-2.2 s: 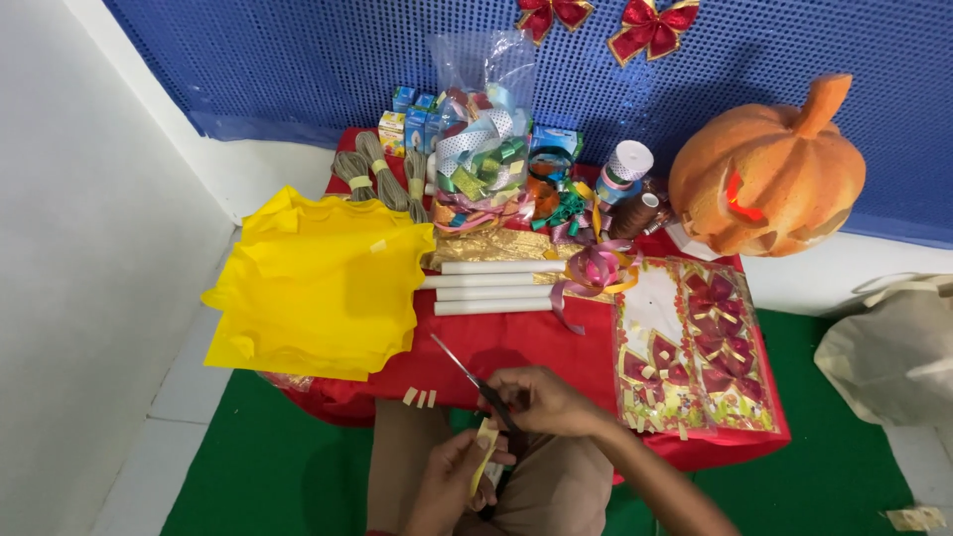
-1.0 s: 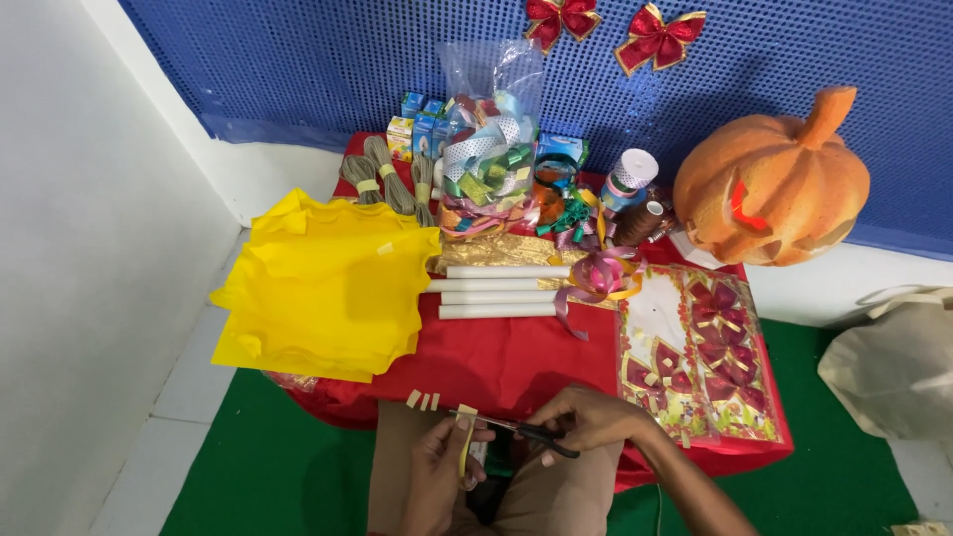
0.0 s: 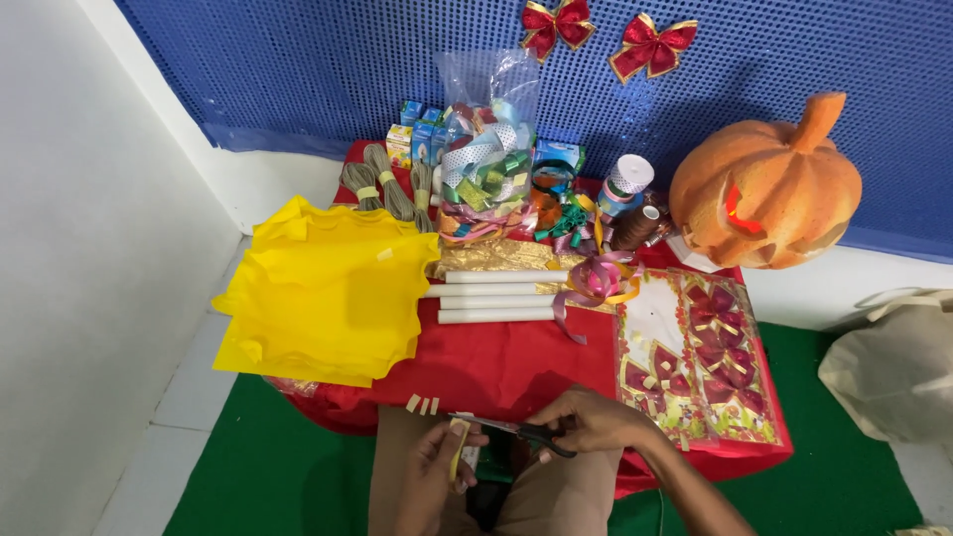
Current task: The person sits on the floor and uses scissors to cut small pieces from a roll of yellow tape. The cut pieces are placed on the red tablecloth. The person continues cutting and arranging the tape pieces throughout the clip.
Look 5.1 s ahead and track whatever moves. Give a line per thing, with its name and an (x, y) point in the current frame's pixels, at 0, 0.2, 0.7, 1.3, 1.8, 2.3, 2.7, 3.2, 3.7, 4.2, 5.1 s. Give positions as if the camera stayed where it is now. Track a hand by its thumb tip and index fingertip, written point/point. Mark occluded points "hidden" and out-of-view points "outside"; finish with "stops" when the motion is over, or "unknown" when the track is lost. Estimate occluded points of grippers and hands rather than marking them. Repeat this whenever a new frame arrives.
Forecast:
black-handled scissors: (520, 430) (517, 432) (518, 439) (513, 391) (479, 390) (433, 378) (445, 366) (489, 419) (492, 420) (497, 409) (529, 456)
roll of yellow tape: (462, 459) (447, 456) (438, 451) (447, 450) (444, 456) (462, 504) (466, 508) (480, 497) (483, 487) (485, 484) (473, 477)
small yellow tape piece: hidden (461, 425) (467, 441) (470, 431) (463, 426) (444, 406) stops
left hand: (458, 417)/(479, 429) (445, 416)/(463, 422) (460, 430)/(462, 437) (459, 429)/(460, 430) (460, 442)/(461, 438) (468, 473)/(479, 467) (472, 489)/(487, 468) (485, 478)/(497, 447) (492, 471)/(496, 441) (492, 449)/(511, 454) (475, 435)/(494, 443)
right hand: (550, 450)/(517, 443) (557, 446)/(523, 439) (561, 443)/(526, 429) (487, 430)/(492, 412) (465, 421)/(469, 404) (453, 396)/(448, 392) (451, 398)/(462, 382) (491, 448)/(493, 424) (486, 453)/(493, 440) (495, 444)/(493, 424) (542, 498)/(539, 480)

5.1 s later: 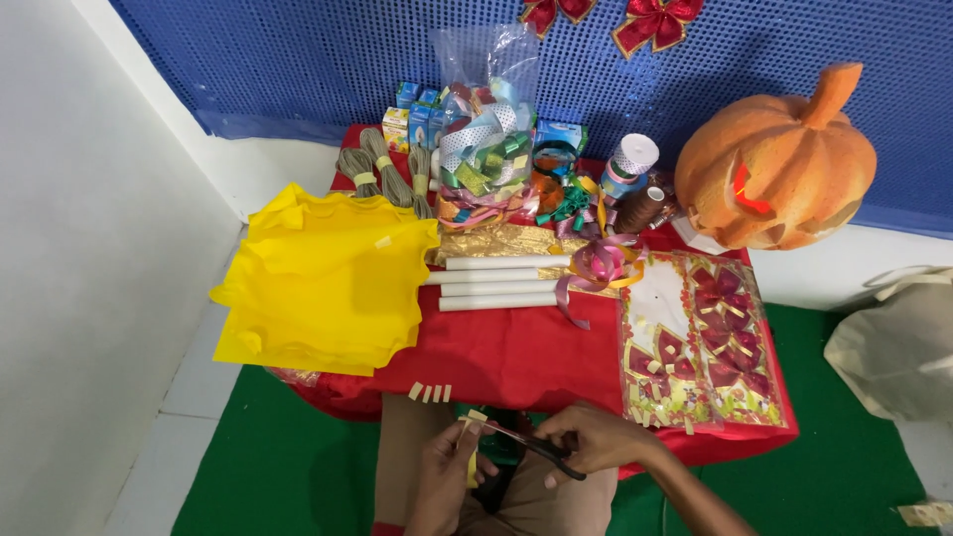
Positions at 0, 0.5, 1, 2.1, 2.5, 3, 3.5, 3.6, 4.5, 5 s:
black-handled scissors: (530, 442) (531, 442) (531, 446) (528, 441) (527, 440) (526, 435) (528, 425) (528, 429) (505, 393) (479, 379)
roll of yellow tape: (475, 463) (474, 462) (470, 462) (468, 460) (466, 460) (456, 457) (431, 436) (429, 436) (441, 447) (447, 447)
left hand: (476, 422)/(496, 429) (477, 420)/(495, 428) (472, 420)/(492, 427) (471, 421)/(490, 424) (473, 423)/(489, 433) (468, 423)/(487, 433) (451, 409)/(463, 411) (455, 413)/(461, 411) (462, 424)/(467, 422) (464, 433)/(467, 427)
right hand: (544, 484)/(541, 466) (542, 482)/(543, 464) (546, 485)/(547, 469) (542, 481)/(533, 465) (540, 478)/(528, 461) (545, 458)/(534, 460) (570, 438)/(535, 427) (566, 440)/(530, 418) (484, 424)/(486, 403) (469, 404)/(470, 391)

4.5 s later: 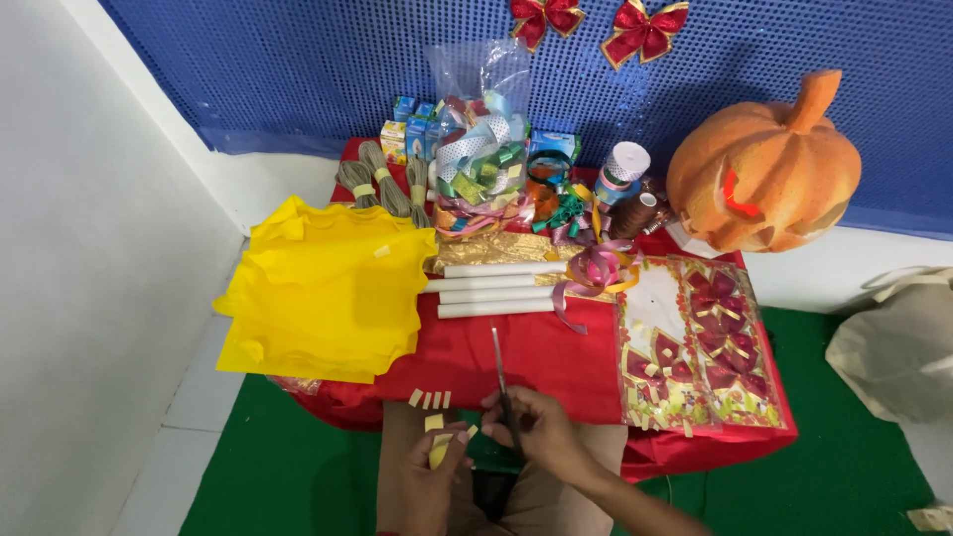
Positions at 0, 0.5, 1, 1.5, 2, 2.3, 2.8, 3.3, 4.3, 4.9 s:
black-handled scissors: (505, 399) (479, 386) (437, 373) (479, 406) (490, 407) (498, 407) (536, 431) (537, 438) (534, 438) (529, 435)
roll of yellow tape: (442, 454) (448, 454) (471, 487) (477, 488) (484, 476) (485, 474) (474, 472) stops
small yellow tape piece: (471, 432) (469, 421) (457, 404) stops
left hand: (462, 431)/(467, 429) (465, 440)/(468, 434) (481, 458)/(492, 453) (480, 473)/(497, 447) (493, 453)/(499, 427) (492, 446)/(500, 425) (473, 426)/(498, 436) stops
right hand: (484, 430)/(486, 409) (470, 410)/(470, 398) (468, 391)/(457, 385) (491, 438)/(483, 413) (483, 432)/(486, 423) (486, 432)/(493, 424) (550, 478)/(540, 447) (555, 479)/(546, 458) (551, 475)/(542, 456) (549, 474)/(531, 454)

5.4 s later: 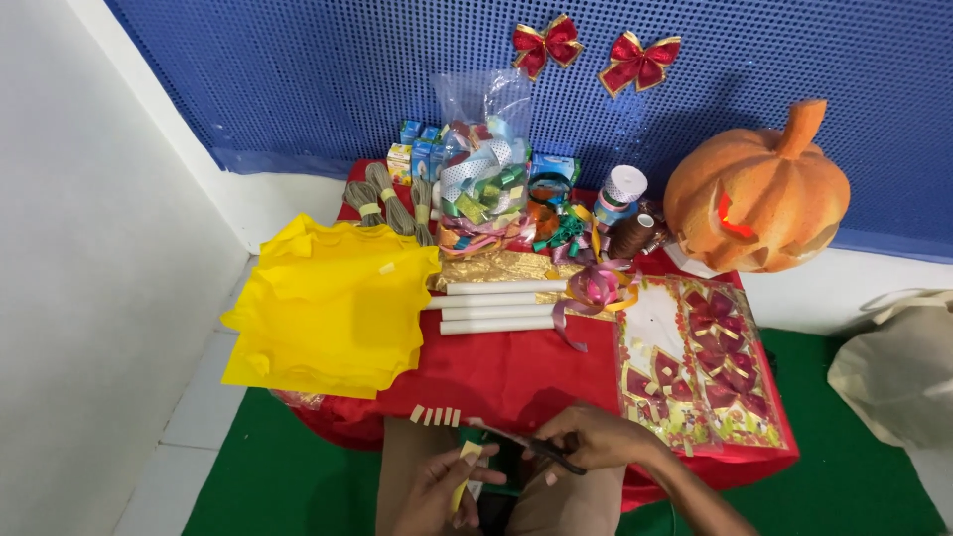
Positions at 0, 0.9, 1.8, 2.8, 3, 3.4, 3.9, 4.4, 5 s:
black-handled scissors: (530, 444) (532, 464) (495, 419) (499, 407) (492, 444) (498, 433) (509, 423) (540, 454) (539, 456)
roll of yellow tape: (466, 487) (438, 465) (449, 473) (471, 516) (478, 515) (486, 495) (492, 494) (476, 482) (479, 486)
small yellow tape piece: (475, 421) (475, 464) (479, 454) (468, 420) stops
left hand: (474, 451)/(495, 451) (469, 463)/(472, 467) (476, 457)/(477, 459) (480, 495)/(496, 467) (488, 495)/(502, 471) (497, 479)/(497, 447) (500, 473)/(515, 459) (474, 442)/(498, 450) (475, 442)/(493, 460)
right hand: (546, 483)/(527, 462) (569, 466)/(530, 442) (480, 443)/(475, 421) (483, 434)/(489, 417) (497, 468)/(486, 439) (489, 461)/(491, 449) (496, 453)/(501, 443) (550, 505)/(530, 461) (556, 500)/(527, 467)

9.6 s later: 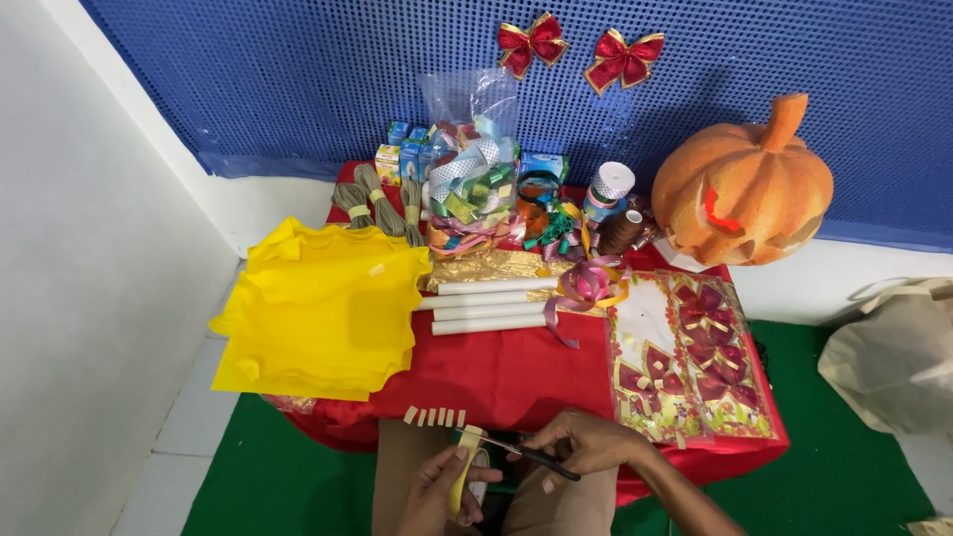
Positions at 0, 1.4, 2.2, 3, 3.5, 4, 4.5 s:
black-handled scissors: (526, 453) (523, 463) (519, 454) (466, 394) (462, 382) (484, 425) (494, 437)
roll of yellow tape: (465, 482) (427, 457) (405, 462) (431, 477) (440, 485) (478, 506) (485, 495)
small yellow tape piece: (474, 430) (466, 466) (439, 450) (475, 421) stops
left hand: (464, 443)/(484, 454) (461, 461)/(445, 426) (427, 442)/(417, 432) (435, 449)/(436, 444) (444, 456)/(449, 448) (484, 485)/(495, 466) (495, 484)/(491, 445)
right hand: (542, 489)/(514, 467) (557, 459)/(518, 436) (499, 474)/(499, 445) (479, 416)/(473, 413) (484, 411)/(476, 389) (484, 460)/(485, 433) (487, 461)/(490, 452)

